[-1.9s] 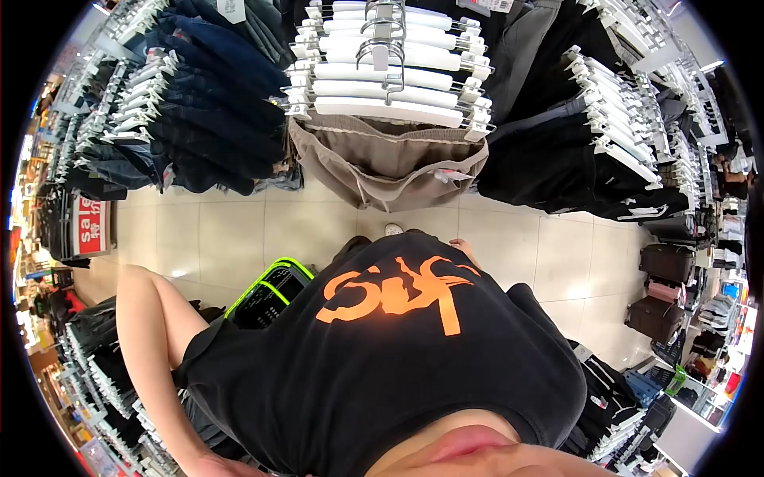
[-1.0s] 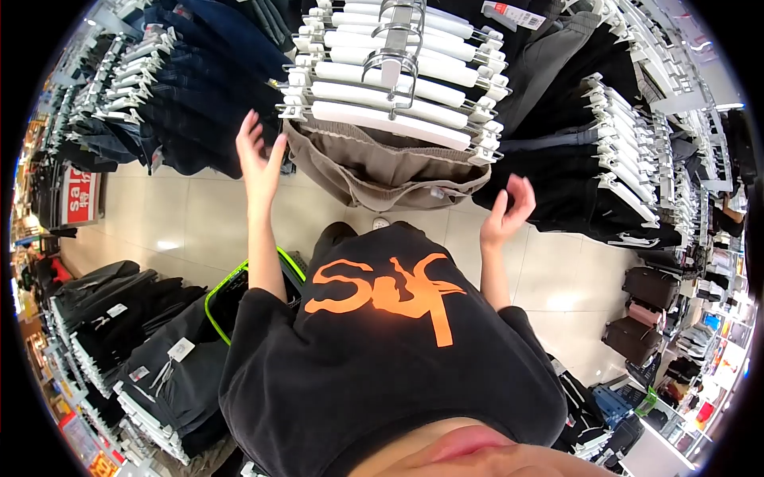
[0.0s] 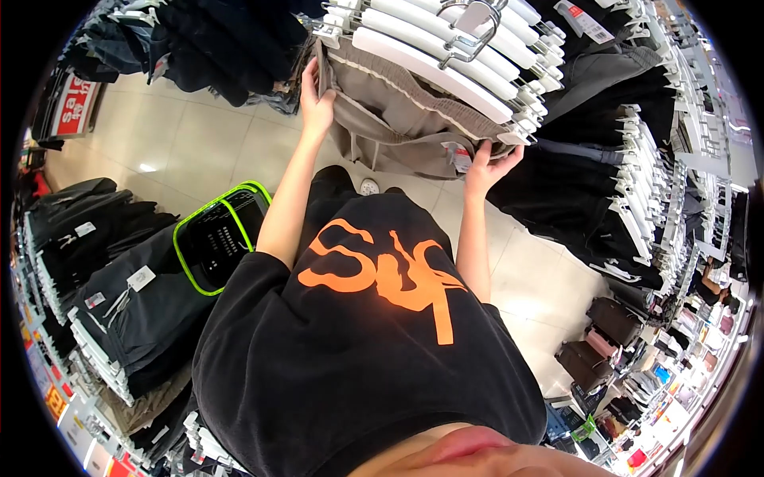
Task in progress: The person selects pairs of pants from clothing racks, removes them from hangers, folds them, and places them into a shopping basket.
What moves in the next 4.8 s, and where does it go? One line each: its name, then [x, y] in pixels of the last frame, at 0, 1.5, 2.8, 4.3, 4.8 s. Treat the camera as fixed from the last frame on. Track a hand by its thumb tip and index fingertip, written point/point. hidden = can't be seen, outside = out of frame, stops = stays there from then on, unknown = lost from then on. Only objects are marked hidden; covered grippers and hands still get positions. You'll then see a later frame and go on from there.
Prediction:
taupe drawstring pants: [400, 123] [398, 142] [380, 125] [359, 115] [371, 118]
left hand: [330, 92]/[318, 58] [418, 209]/[419, 179] [396, 180]/[406, 164] [336, 169]/[367, 165] [350, 205]/[376, 182]
right hand: [483, 142]/[519, 136] [438, 193]/[437, 179] [425, 192]/[430, 174] [355, 207]/[349, 198] [374, 208]/[368, 206]

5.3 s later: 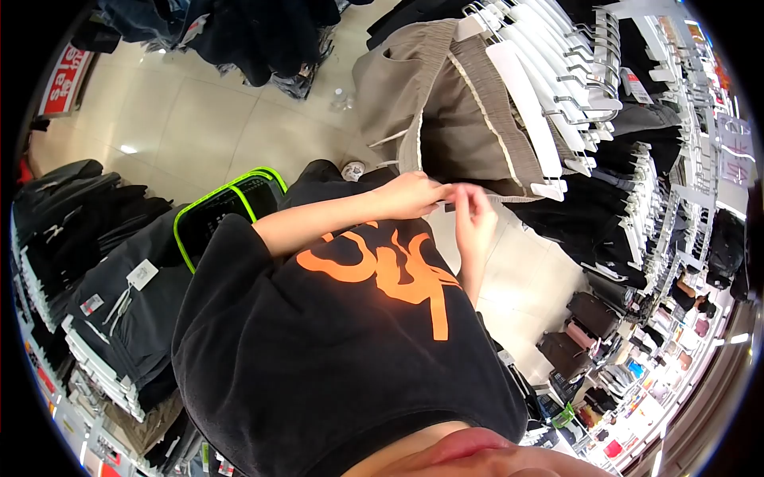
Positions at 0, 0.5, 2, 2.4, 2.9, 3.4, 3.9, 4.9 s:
taupe drawstring pants: [442, 125] [455, 128] [429, 145] [435, 153] [451, 168] [464, 149] [489, 134] [460, 132]
left hand: [434, 206]/[445, 194] [415, 229]/[438, 225] [396, 178]/[402, 155] [379, 132]/[389, 106] [392, 135]/[394, 129] [360, 130]/[373, 117] [390, 153]/[403, 131] [380, 184]/[408, 150]
right hand: [458, 191]/[456, 188] [431, 152]/[433, 146] [417, 135]/[414, 117] [414, 165]/[407, 150] [421, 191]/[419, 177] [448, 163]/[434, 161] [448, 170]/[440, 154] [401, 167]/[427, 113]

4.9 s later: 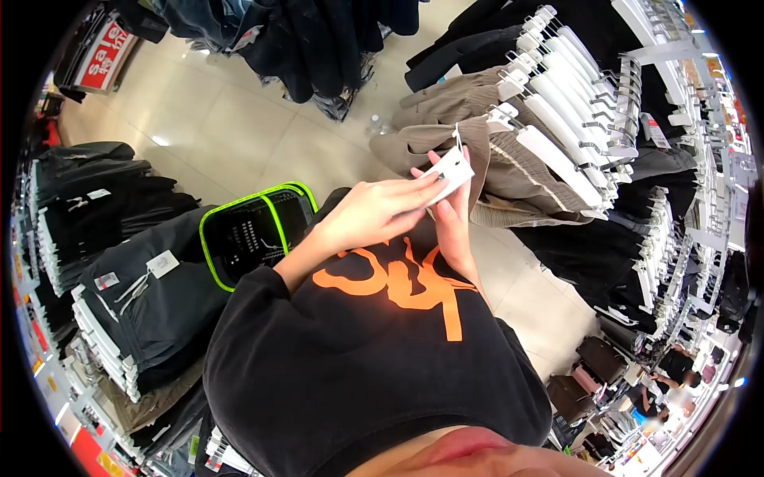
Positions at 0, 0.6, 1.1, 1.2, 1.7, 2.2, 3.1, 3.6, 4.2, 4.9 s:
taupe drawstring pants: [492, 173] [495, 178] [496, 173] [496, 169] [490, 166] [488, 161] [498, 174] [517, 182] [531, 267] [527, 288]
white clip hanger: [554, 161] [554, 161] [554, 161] [554, 161] [554, 161] [554, 161] [554, 161] [568, 170] [590, 244] [590, 252]
left hand: [417, 213]/[445, 185] [396, 201]/[405, 167] [391, 154]/[391, 149] [386, 154]/[387, 148] [399, 187]/[398, 169] [356, 117]/[348, 98] [460, 136]/[464, 127] [527, 241]/[537, 223] [534, 298]/[534, 291] [537, 317]/[541, 302]
right hand: [437, 200]/[464, 152] [477, 177]/[420, 141] [483, 158]/[411, 133] [469, 165]/[403, 139] [436, 154]/[429, 144] [437, 173]/[440, 156] [556, 223]/[565, 221] [530, 241]/[535, 248] [504, 327]/[532, 302] [511, 320]/[522, 301]

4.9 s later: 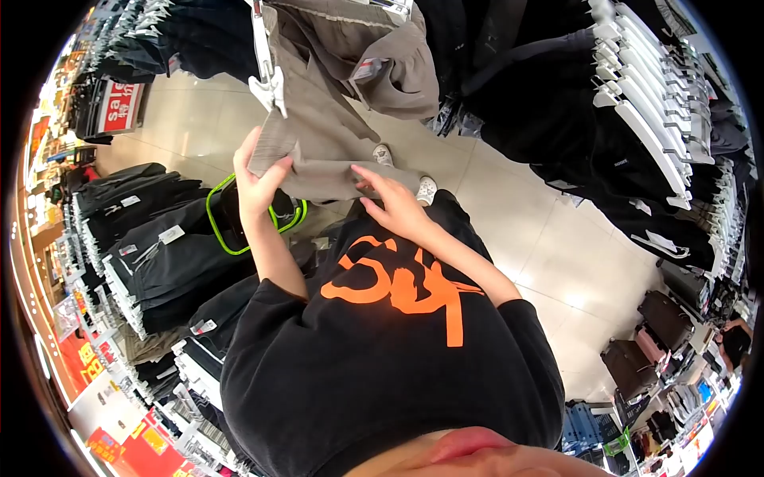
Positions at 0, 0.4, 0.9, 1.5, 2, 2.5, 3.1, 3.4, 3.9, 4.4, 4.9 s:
taupe drawstring pants: [313, 137] [345, 81] [315, 51] [307, 65] [287, 65] [297, 69] [272, 76] [262, 79] [244, 94] [172, 125] [247, 204]
white clip hanger: [260, 45] [314, 14] [311, 4] [313, 7] [293, 10] [297, 5] outside outside [292, 1] outside outside
left hand: [287, 158]/[281, 135] [420, 162]/[400, 112] [273, 89]/[265, 75] [263, 22]/[251, 17] [248, 46]/[246, 36] [252, 61]/[254, 53] [226, 89]/[225, 83] [214, 95]/[214, 88] [196, 100]/[196, 97] [182, 128]/[177, 128] [175, 247]/[168, 236]
right hand: [366, 202]/[357, 167] [396, 172]/[425, 138] [348, 99]/[335, 82] [243, 22]/outside [212, 34]/[237, 15] [211, 33]/[233, 12] [340, 31]/[366, 23] [330, 42]/[358, 28] [335, 43]/[360, 41] [345, 86]/[362, 76] [333, 157]/[328, 141]

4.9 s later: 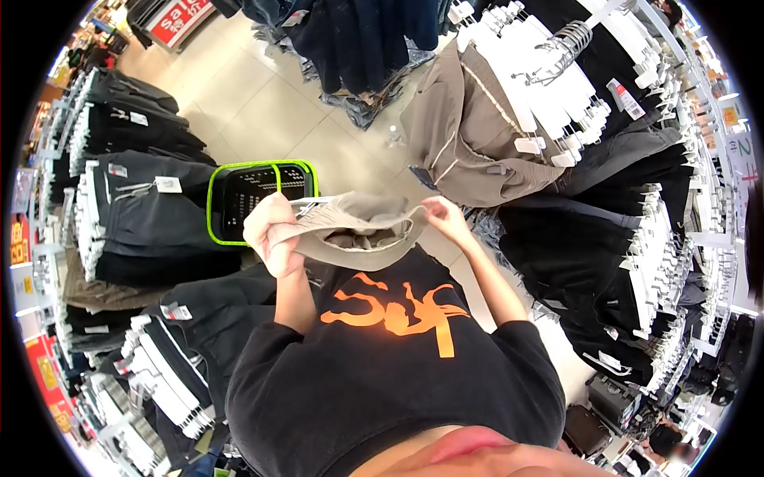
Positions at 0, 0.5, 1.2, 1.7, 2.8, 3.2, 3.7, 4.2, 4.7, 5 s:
taupe drawstring pants: [356, 229] [395, 260] [353, 173] [342, 239] [195, 160] [190, 122] [206, 91] [218, 78] [233, 64] [225, 56]
left hand: [296, 244]/[292, 224] [301, 248]/[315, 236] [222, 185]/[237, 158] [272, 296]/[274, 272] [190, 160]/[199, 142] [174, 118]/[184, 99] [171, 101]/[179, 87] [165, 102]/[170, 93] [177, 126]/[173, 115] [214, 59]/[210, 47]
right hand: [425, 221]/[425, 204] [483, 229]/[483, 217] [492, 102]/[484, 88] [449, 255]/[443, 244] [221, 124]/[226, 109] [227, 79]/[218, 82] [226, 65]/[229, 36] [257, 46]/[249, 27] [272, 15]/[269, 11] [215, 48]/[196, 46]

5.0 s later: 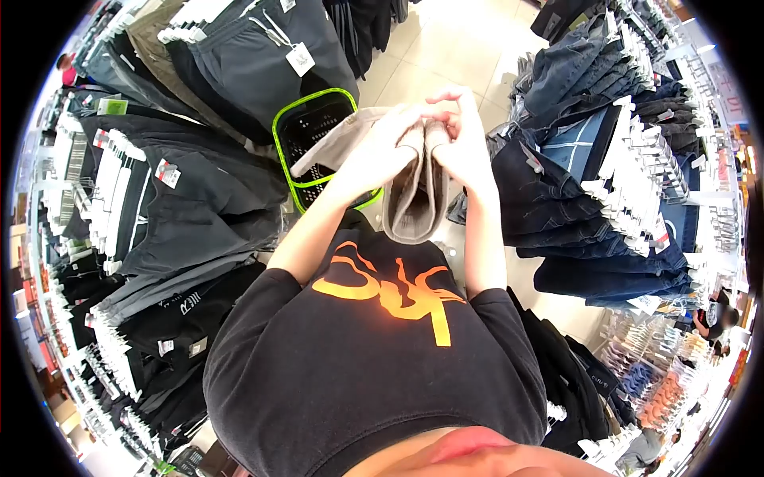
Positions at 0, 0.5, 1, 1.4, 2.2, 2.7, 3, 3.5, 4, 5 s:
taupe drawstring pants: [412, 181] [399, 154] [332, 148] [308, 136] [319, 185] [339, 174] [347, 157] [342, 199] [349, 175] [331, 163]
left hand: [410, 154]/[434, 126] [356, 114]/[354, 104] [243, 90]/[272, 102] [289, 107]/[324, 108] [301, 177]/[324, 171] [236, 186]/[256, 131] [304, 145]/[317, 150] [312, 179]/[321, 191] [316, 161]/[325, 152] [299, 147]/[297, 135]
right hand: [435, 132]/[434, 97] [419, 232]/[453, 155] [369, 147]/[384, 130] [308, 100]/[327, 74] [372, 166]/[362, 146] [371, 174]/[364, 165] [382, 138]/[372, 129] [368, 173]/[360, 164] [395, 151]/[387, 144] [398, 131]/[378, 141]

